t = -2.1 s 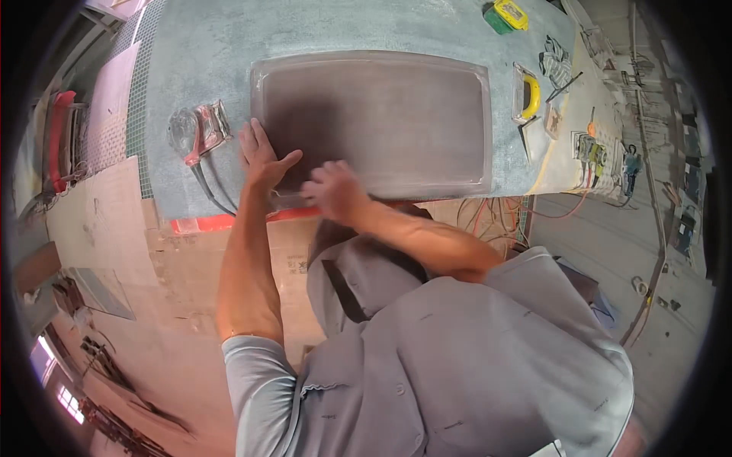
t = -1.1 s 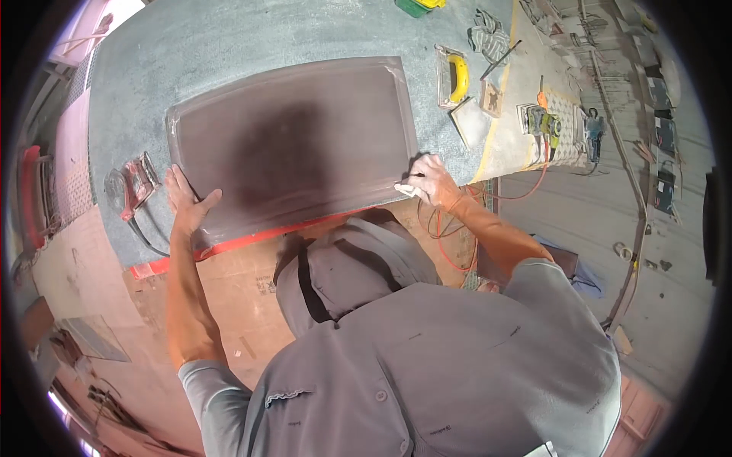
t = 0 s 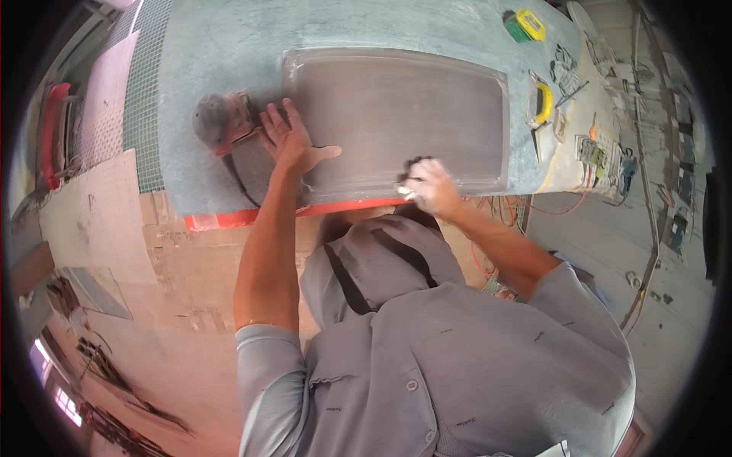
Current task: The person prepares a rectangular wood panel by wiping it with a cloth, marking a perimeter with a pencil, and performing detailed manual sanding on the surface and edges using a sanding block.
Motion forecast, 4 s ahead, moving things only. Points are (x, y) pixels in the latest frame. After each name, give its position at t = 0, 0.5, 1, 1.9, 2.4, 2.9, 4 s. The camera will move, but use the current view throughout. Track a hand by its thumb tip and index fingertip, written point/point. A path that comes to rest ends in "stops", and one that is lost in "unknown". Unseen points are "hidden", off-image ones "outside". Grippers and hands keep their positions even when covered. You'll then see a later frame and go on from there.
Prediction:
white folded sandpaper sheet: (407, 191) (312, 194) (532, 177) (318, 197) (448, 198) (497, 192) (500, 186)
right hand: (407, 193)/(403, 185) (326, 195)/(322, 194) (528, 182)/(529, 177) (312, 225)/(297, 206) (441, 204)/(452, 185) (481, 193)/(496, 181) (487, 199)/(495, 176)

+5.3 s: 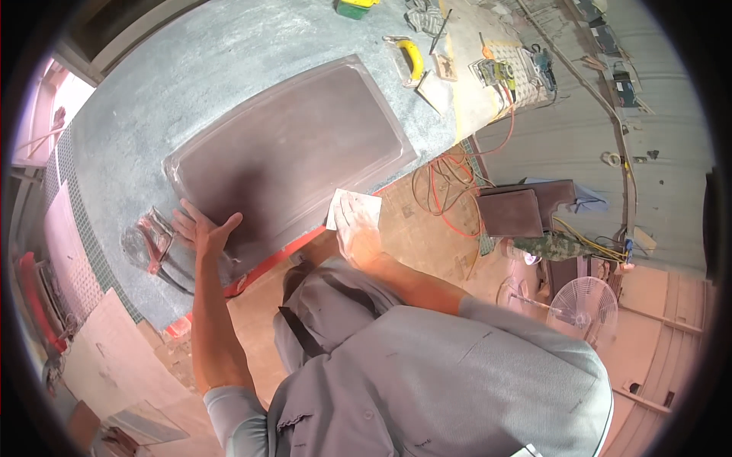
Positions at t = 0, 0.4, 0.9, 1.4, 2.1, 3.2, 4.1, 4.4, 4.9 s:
white folded sandpaper sheet: (353, 210) (403, 168) (333, 218) (256, 263) (242, 260) (402, 148) (354, 83) (372, 113) (402, 141)
left hand: (237, 218)/(181, 200) (237, 216)/(183, 198) (245, 211)/(188, 194) (245, 208)/(193, 190) (245, 215)/(190, 192) (236, 225)/(184, 200) (255, 211)/(184, 205) stops
right hand: (349, 224)/(347, 198) (391, 179)/(400, 159) (333, 240)/(321, 219) (266, 278)/(247, 268) (250, 284)/(229, 272) (397, 160)/(404, 141) (349, 95)/(352, 76) (370, 122)/(368, 99) (405, 147)/(393, 141)

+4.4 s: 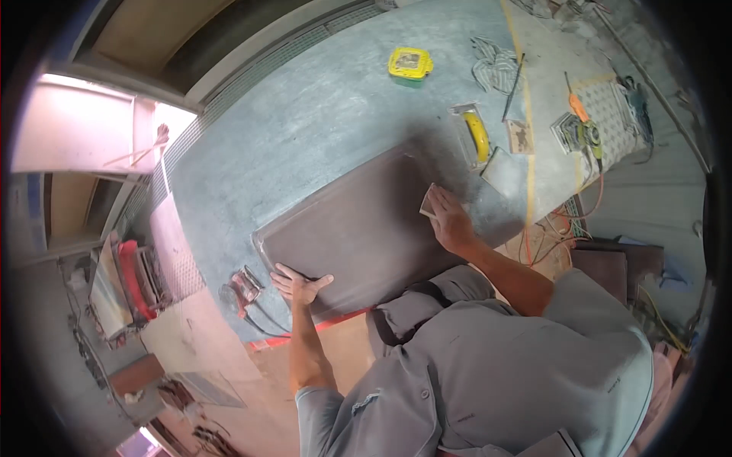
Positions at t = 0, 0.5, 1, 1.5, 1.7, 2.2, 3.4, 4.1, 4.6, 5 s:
pneumatic palm sander with hose: (240, 291) (240, 291) (240, 291) (240, 291) (242, 288) (269, 280) (291, 309) (422, 238) (301, 307) (313, 297)
white folded sandpaper sheet: (432, 202) (461, 230) (544, 148) (533, 165) (544, 147) stops
left hand: (332, 278)/(274, 266) (329, 275)/(273, 263) (397, 270)/(345, 250) (287, 302)/(260, 323) (257, 304)/(250, 316) (292, 298)/(285, 294) (295, 298)/(300, 292) (443, 221)/(444, 222) (300, 303)/(306, 300) (307, 298)/(316, 296)
right hand: (431, 209)/(429, 187) (465, 237)/(455, 228) (535, 148)/(540, 139) (520, 163)/(521, 161) (452, 195)/(450, 184) (272, 295)/(272, 248) (307, 321)/(302, 312) (443, 257)/(438, 238) (319, 324)/(310, 308) (326, 323)/(317, 306)

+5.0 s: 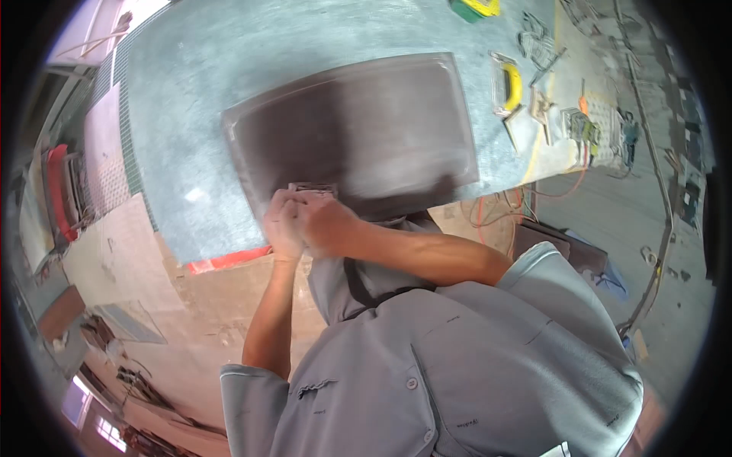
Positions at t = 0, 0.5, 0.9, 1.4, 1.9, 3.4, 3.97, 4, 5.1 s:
pneumatic palm sander with hose: (304, 203) (460, 160) (389, 182) (257, 215) (423, 152) (337, 135) (415, 109) (404, 109) (365, 87)
left hand: (290, 204)/(301, 204) (485, 150)/(484, 149) (403, 171)/(404, 171) (236, 216)/(249, 214) (432, 146)/(433, 145) (344, 121)/(350, 124) (444, 93)/(448, 96) (426, 94)/(432, 98) (386, 70)/(388, 74)
right hand: (306, 241)/(297, 218) (459, 185)/(462, 165) (400, 208)/(393, 186) (267, 248)/(255, 227) (413, 183)/(414, 161) (348, 164)/(344, 144) (426, 134)/(427, 113) (414, 136)/(414, 116) (375, 113)/(373, 87)

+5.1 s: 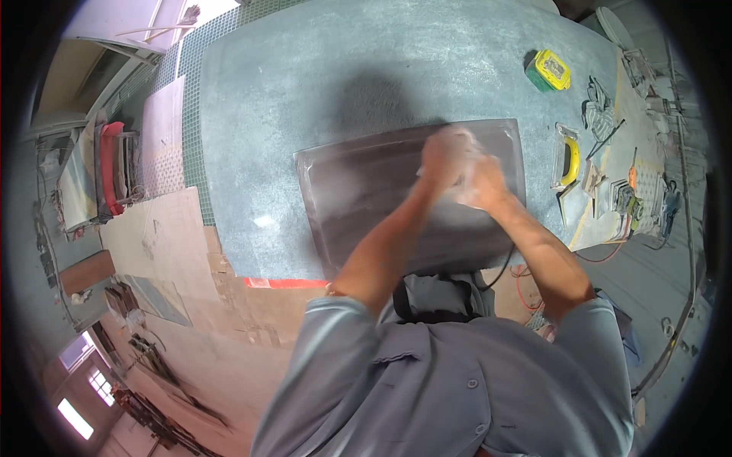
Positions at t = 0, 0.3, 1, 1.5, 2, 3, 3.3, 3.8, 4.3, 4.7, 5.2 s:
pneumatic palm sander with hose: (446, 158) (485, 162) (299, 173) (458, 129) (499, 142) (436, 139) (506, 143) (514, 208) (418, 144) (304, 194) (495, 190)
left hand: (467, 143)/(467, 145) (510, 148)/(511, 150) (281, 162)/(294, 162) (466, 115)/(473, 122) (523, 129)/(525, 133) (433, 121)/(440, 126) (520, 132)/(522, 138) (538, 200)/(536, 206) (417, 128)/(426, 133) (278, 187)/(292, 185) (516, 180)/(516, 184)
right hand: (450, 182)/(452, 156) (482, 180)/(487, 160) (302, 199)/(296, 180) (452, 161)/(461, 148) (497, 159)/(503, 141) (430, 164)/(434, 151) (496, 168)/(508, 151) (506, 224)/(517, 206) (418, 170)/(422, 151) (306, 223)/(302, 211) (488, 210)/(498, 193)

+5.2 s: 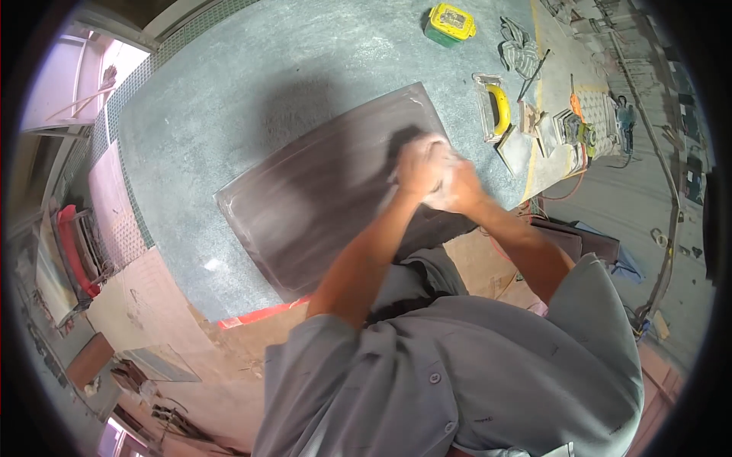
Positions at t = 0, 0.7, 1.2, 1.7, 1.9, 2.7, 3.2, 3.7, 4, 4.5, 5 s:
pneumatic palm sander with hose: (419, 163) (272, 265) (430, 207) (386, 229) (314, 267) (339, 252) (237, 271) (214, 265) (198, 262) stops
left hand: (437, 146)/(441, 149) (252, 272)/(265, 268) (440, 195)/(446, 194) (391, 217)/(397, 214) (305, 269)/(313, 262) (332, 242)/(336, 236) (243, 274)/(236, 264) (216, 259)/(191, 262) (190, 259)/(168, 257) (190, 256)/(168, 251) (187, 254)/(165, 250)
right hand: (418, 186)/(423, 165) (280, 294)/(274, 285) (426, 234)/(427, 210) (397, 251)/(386, 231) (330, 287)/(315, 271) (344, 281)/(330, 254) (244, 286)/(224, 272) (323, 260)/(310, 246) (439, 236)/(443, 222) (452, 197)/(467, 181) (453, 194)/(460, 182)

